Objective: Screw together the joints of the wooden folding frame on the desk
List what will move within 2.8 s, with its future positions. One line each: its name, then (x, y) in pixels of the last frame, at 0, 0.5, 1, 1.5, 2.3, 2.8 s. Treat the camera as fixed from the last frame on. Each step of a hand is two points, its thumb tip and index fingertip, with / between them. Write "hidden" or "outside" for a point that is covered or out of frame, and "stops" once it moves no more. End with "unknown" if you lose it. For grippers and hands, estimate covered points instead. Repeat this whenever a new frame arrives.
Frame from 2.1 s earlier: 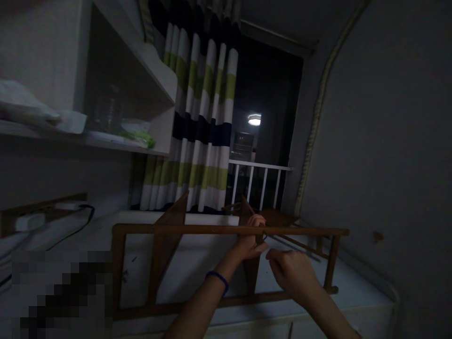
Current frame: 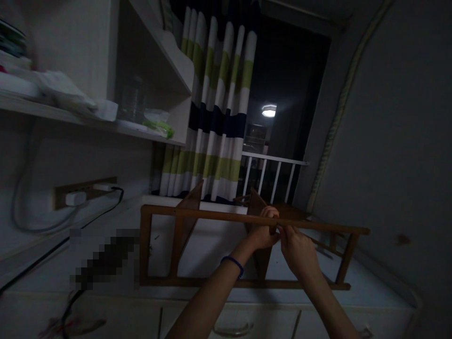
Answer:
right hand: (282, 230)/(282, 234) (279, 227)/(275, 233) (279, 228)/(274, 229) (279, 227)/(274, 232) (274, 216)/(276, 235) (277, 215)/(276, 235)

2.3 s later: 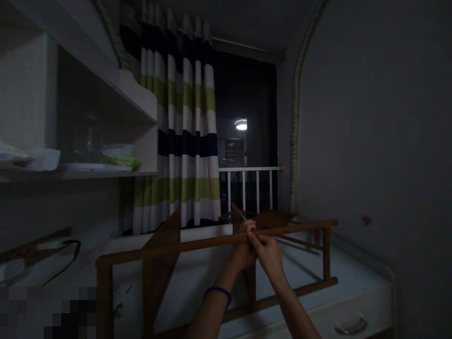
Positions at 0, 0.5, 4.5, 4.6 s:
right hand: (250, 231)/(255, 250) (252, 230)/(256, 250) outside (268, 336)/outside

